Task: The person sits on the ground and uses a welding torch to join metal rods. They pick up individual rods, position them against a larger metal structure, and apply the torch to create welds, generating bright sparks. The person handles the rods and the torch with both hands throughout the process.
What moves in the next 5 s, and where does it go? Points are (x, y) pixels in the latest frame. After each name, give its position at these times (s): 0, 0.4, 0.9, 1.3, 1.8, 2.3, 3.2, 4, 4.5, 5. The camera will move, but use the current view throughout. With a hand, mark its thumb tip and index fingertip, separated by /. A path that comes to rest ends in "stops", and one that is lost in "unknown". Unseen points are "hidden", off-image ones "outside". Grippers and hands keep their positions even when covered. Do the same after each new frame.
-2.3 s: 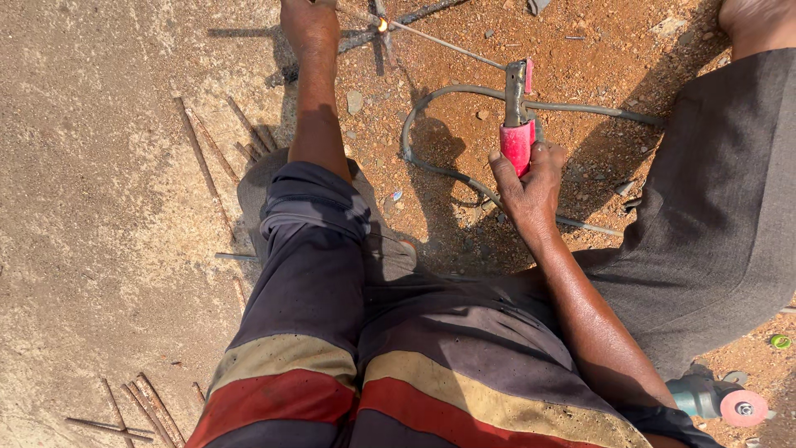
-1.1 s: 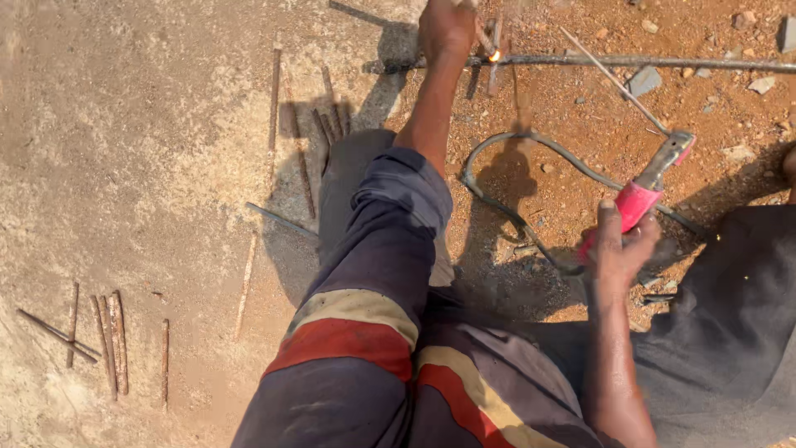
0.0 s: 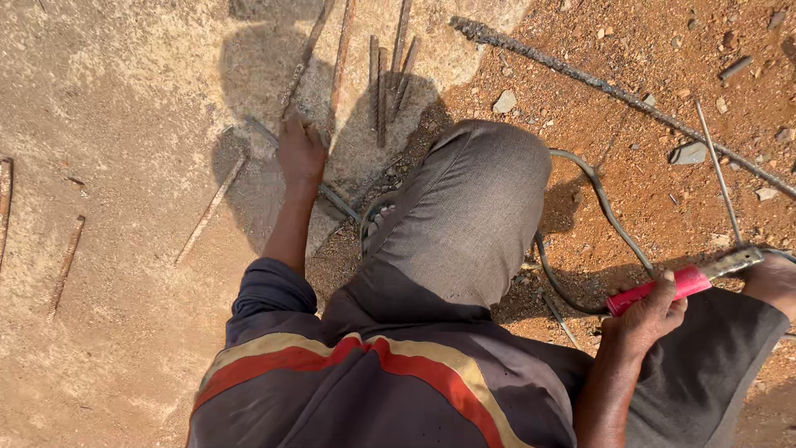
red welding electrode holder: (687, 281) (684, 278) (675, 272) (679, 277) (682, 282) (693, 287) (709, 268) (648, 242) (615, 243) (650, 267)
long pale rusty rod: (211, 209) (211, 209) (211, 209) (211, 209) (223, 212) (390, 25) hidden (534, 34) stops
short dark rusty rod: (402, 34) (402, 34) (402, 34) (402, 34) (402, 34) (402, 34) (402, 34) (402, 34) (458, 50) (591, 53)
left hand: (312, 124)/(307, 123) (380, 76)/(382, 72) (343, 144)/(345, 138) (316, 175)/(308, 188) (234, 201)/(222, 197) (369, 83)/(364, 67) (488, 4)/(484, 1) (411, 53)/(402, 48) (447, 77)/(448, 86) (570, 70)/(567, 62)
right hand: (668, 274)/(664, 273) (668, 273)/(665, 275) (659, 268)/(658, 274) (662, 273)/(662, 276) (661, 275)/(659, 280) (673, 282)/(676, 284) (685, 267)/(683, 273) (652, 245)/(627, 241) (601, 240)/(600, 243) (629, 263)/(633, 269)

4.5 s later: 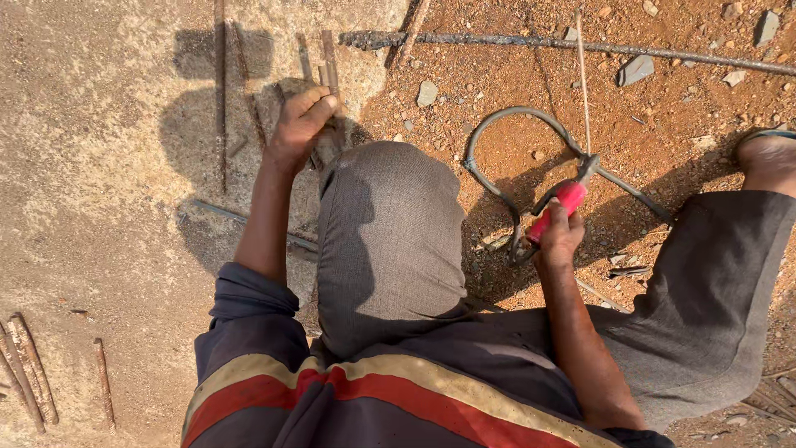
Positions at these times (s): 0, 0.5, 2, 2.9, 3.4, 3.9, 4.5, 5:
red welding electrode holder: (567, 199) (613, 209) (622, 194) (634, 203) (582, 196) (567, 192) (549, 199) (544, 200)
long pale rusty rod: (418, 22) (418, 22) (397, 30) (395, 40) (397, 35) (379, 37) (377, 39) (372, 43)
short dark rusty rod: (331, 70) (456, 29) (451, 78) stops
left hand: (330, 101)/(337, 107) (446, 54)/(441, 46) outside (469, 78)/(466, 69) (466, 61)/(464, 53) (450, 58)/(444, 60) (441, 56)/(438, 73) (434, 59)/(432, 77)
right hand: (552, 201)/(554, 202) (592, 212)/(598, 215) (602, 203)/(608, 200) (617, 209)/(603, 205) (564, 203)/(565, 202) (545, 201)/(548, 208) (528, 213)/(536, 212) (522, 214)/(528, 214)

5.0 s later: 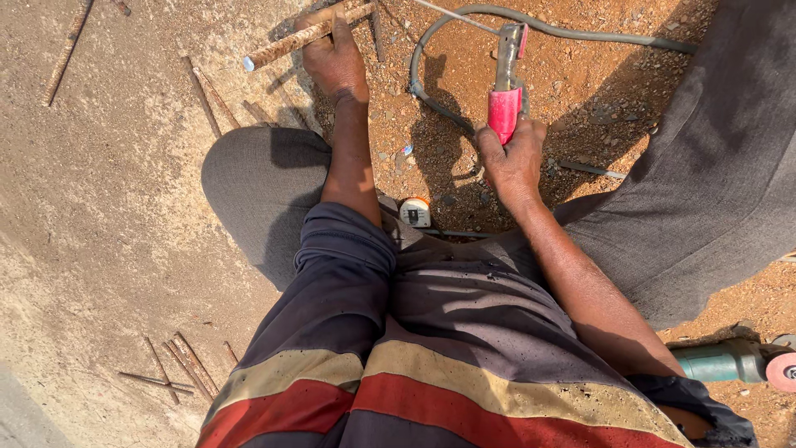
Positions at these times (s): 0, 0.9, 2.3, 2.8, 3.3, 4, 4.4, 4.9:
red welding electrode holder: (505, 103) (490, 111) (515, 112) (512, 114) (502, 113) (501, 114) (474, 122) (491, 114)
long pale rusty rod: (308, 36) (322, 41) (315, 41) (325, 43) (335, 55) (339, 40) (339, 52) (330, 45)
left hand: (336, 20)/(345, 38) (349, 25)/(352, 28) (346, 28)/(340, 21) (354, 26)/(346, 17) (359, 37)/(361, 37) (362, 26)/(355, 21) (362, 38)/(359, 30) (353, 29)/(348, 22)
right hand: (478, 131)/(500, 127) (476, 138)/(499, 131) (499, 129)/(510, 131) (493, 130)/(504, 131) (481, 136)/(500, 138) (480, 132)/(491, 133) (458, 151)/(487, 139) (470, 137)/(488, 138)

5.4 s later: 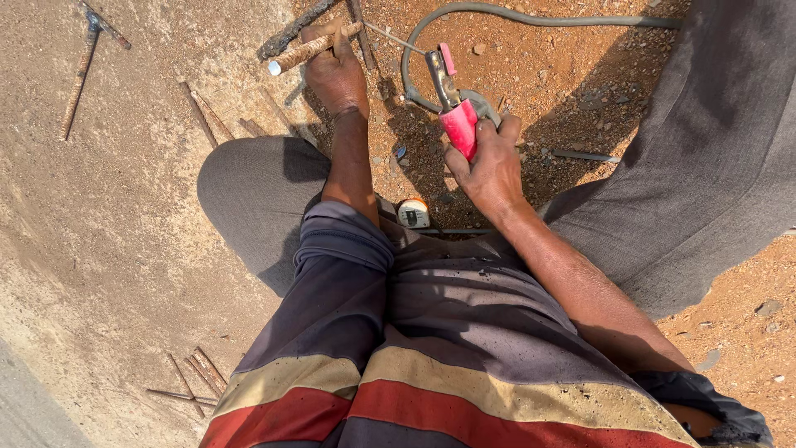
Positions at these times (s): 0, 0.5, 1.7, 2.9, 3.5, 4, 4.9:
red welding electrode holder: (458, 118) (490, 109) (495, 112) (499, 81) (497, 85) (494, 86) (491, 91)
long pale rusty rod: (316, 47) (311, 13) (305, 34) (297, 51) (286, 44) (290, 44) (299, 39)
left hand: (340, 37)/(351, 61) (337, 15)/(335, 33) (333, 24)/(341, 56) (323, 33)/(323, 33) (321, 24)/(327, 29) (323, 28)/(338, 51) (328, 24)/(343, 48)
right hand: (454, 147)/(481, 131) (472, 126)/(479, 129) (477, 120)/(480, 127) (479, 113)/(502, 103) (475, 117)/(497, 110) (473, 118)/(496, 111) (469, 122)/(486, 123)

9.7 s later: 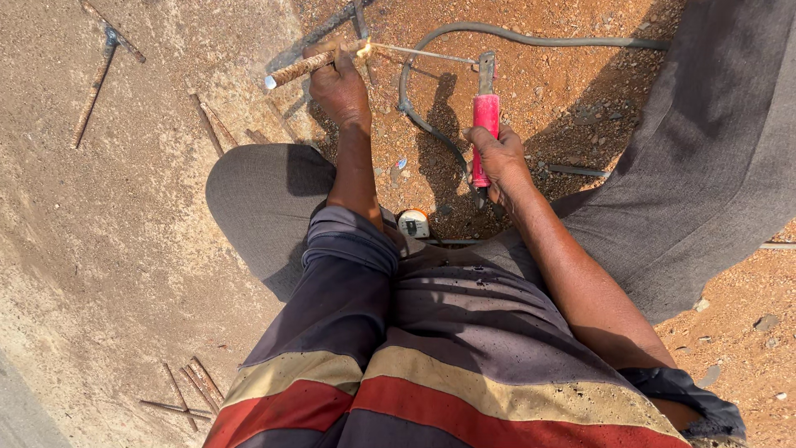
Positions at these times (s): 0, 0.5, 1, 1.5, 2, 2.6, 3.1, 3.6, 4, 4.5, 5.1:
red welding electrode holder: (485, 112) (506, 106) (560, 99) (602, 92) outside (462, 14) (477, 7) (456, 38) (452, 41) (440, 44) (438, 39)
long pale rusty rod: (317, 63) (316, 75) (340, 89) (444, 88) outside (386, 16) (388, 22) stops
short dark rusty rod: (366, 42) (366, 42) (366, 42) (371, 77) outside outside outside outside outside outside outside
left hand: (340, 52)/(350, 69) (338, 53)/(343, 70) (368, 82)/(365, 85) (432, 79)/(436, 80) (391, 58)/(375, 28) (395, 63)/(389, 58) (409, 69)/(396, 64) (424, 73)/(411, 72) (417, 68)/(406, 65) stops
right hand: (468, 133)/(477, 132) (488, 120)/(494, 123) (539, 112)/(541, 117) (584, 101)/(579, 103) (653, 21)/(678, 17) (450, 54)/(488, 17) (455, 47)/(495, 21) (443, 75)/(478, 40) (438, 77)/(471, 38) (431, 80)/(464, 43) (428, 76)/(463, 38)

